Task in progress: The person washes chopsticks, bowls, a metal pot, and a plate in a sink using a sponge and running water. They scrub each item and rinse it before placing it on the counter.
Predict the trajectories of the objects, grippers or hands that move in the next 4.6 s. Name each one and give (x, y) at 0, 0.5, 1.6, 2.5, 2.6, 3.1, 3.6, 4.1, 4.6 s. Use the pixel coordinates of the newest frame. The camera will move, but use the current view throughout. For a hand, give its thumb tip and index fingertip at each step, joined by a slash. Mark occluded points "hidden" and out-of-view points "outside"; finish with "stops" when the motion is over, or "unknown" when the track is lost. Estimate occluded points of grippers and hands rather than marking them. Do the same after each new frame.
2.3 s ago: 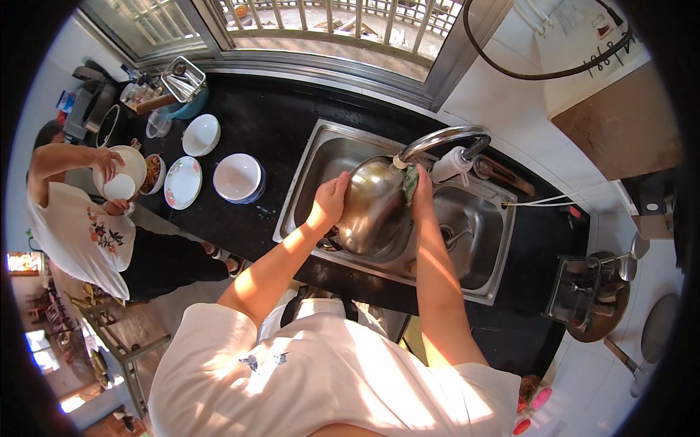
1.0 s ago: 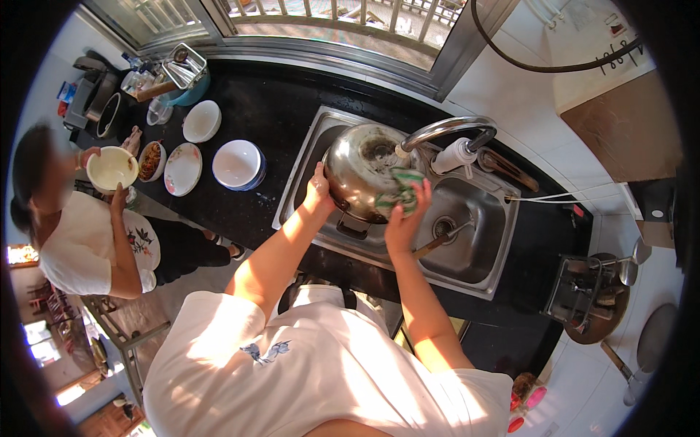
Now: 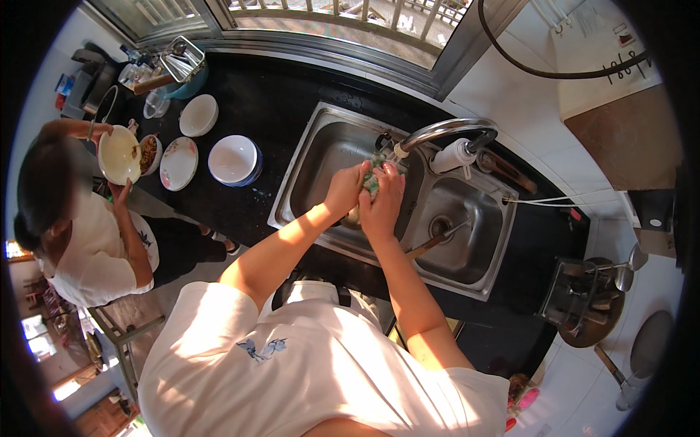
stainless steel pot with black handles: (361, 202) (362, 209) (342, 166) (348, 174) (347, 183) (351, 196) (330, 177) (325, 177) (304, 217)
green scouring sponge cloth: (378, 174) (398, 175) hidden (389, 153) (393, 156) (395, 168) (374, 193) (397, 175) (401, 181)
left hand: (370, 164)/(368, 176) (349, 219)/(345, 225) (277, 153)/(300, 148) (367, 172)/(358, 182) (361, 183)/(350, 192) (322, 168)/(338, 179) (302, 143)/(321, 152) (323, 154)/(328, 159) (313, 230)/(313, 211)
right hand: (367, 186)/(377, 168) (402, 171)/(386, 172) (403, 166)/(390, 162) (383, 153)/(391, 146) (389, 147)/(388, 151) (401, 153)/(389, 153) (376, 179)/(376, 179) (398, 163)/(397, 159) (417, 160)/(404, 168)

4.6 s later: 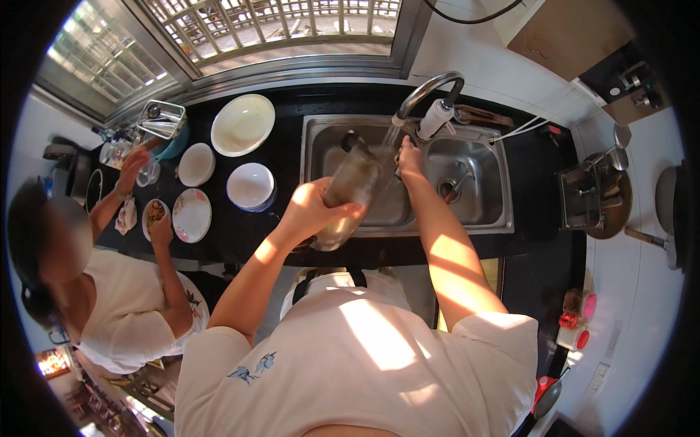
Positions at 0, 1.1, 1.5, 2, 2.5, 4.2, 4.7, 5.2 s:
stainless steel pot with black handles: (348, 197) (534, 211) (524, 216) (529, 211) stops
green scouring sponge cloth: (399, 161) hidden hidden (503, 253) (412, 195) (366, 154) (358, 189) (351, 188)
large cream bowl: (243, 125) (243, 125) (243, 125) (243, 125) (245, 124) (392, 163) (365, 155) (368, 162)
left hand: (358, 208)/(349, 194) (512, 255)/(512, 247) (502, 244)/(508, 244) (414, 206)/(412, 197) (266, 127)/(270, 148) (370, 195)/(358, 179) (349, 183)/(335, 165) (354, 198)/(344, 182)
right hand: (406, 137)/(397, 149) (503, 237)/(488, 225) (517, 244)/(521, 249) (521, 248)/(510, 245) (424, 177)/(425, 182) (375, 159)/(369, 149) (365, 189)/(363, 180) (356, 193)/(355, 185)

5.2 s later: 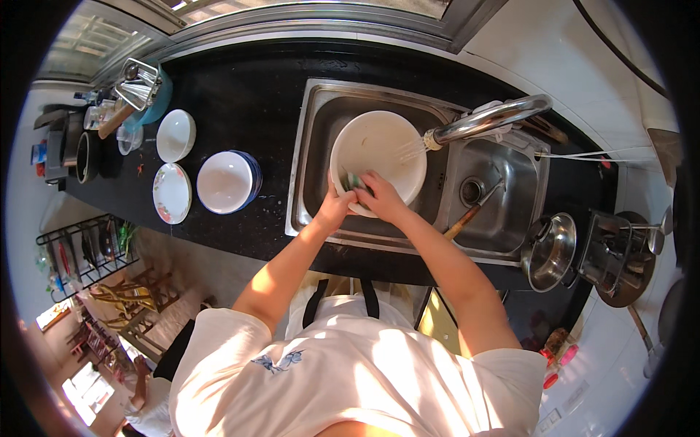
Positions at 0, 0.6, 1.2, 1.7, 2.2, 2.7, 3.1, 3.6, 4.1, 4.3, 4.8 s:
green scouring sponge cloth: (354, 182) (374, 138) (398, 135) (384, 157) (387, 154) (402, 169) (377, 163) (395, 170) (395, 176) (392, 167) (379, 195)
large cream bowl: (378, 162) (392, 192) (392, 194) (398, 196) (385, 180) (377, 154) (385, 188) (386, 168) (376, 165) (384, 175) (383, 178)
left hand: (355, 196)/(347, 170) (362, 205)/(354, 166) (357, 213)/(350, 178) (360, 211)/(356, 179) (354, 203)/(342, 162) (350, 179)/(337, 157) (354, 181)/(368, 151) (350, 190)/(344, 154) (352, 193)/(337, 162) (360, 206)/(346, 173) (355, 206)/(346, 176)
right hand: (359, 189)/(360, 178) (383, 157)/(380, 138) (400, 148)/(407, 137) (368, 165)/(364, 142) (385, 149)/(402, 137) (408, 158)/(417, 151) (388, 156)/(382, 152) (399, 160)/(413, 161) (396, 172)/(421, 155) (388, 169)/(409, 155) (384, 195)/(383, 187)

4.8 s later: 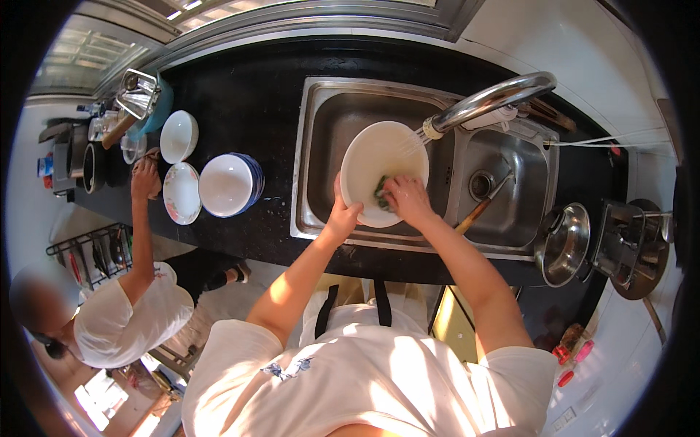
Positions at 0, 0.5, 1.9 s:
green scouring sponge cloth: (384, 192) (357, 185) (422, 188)
large cream bowl: (385, 174) (385, 171) (364, 155)
left hand: (360, 204)/(349, 174) (363, 205)/(352, 173) (347, 190)/(333, 160)
right hand: (389, 192)/(388, 184) (363, 190)/(361, 180) (424, 170)/(421, 168)

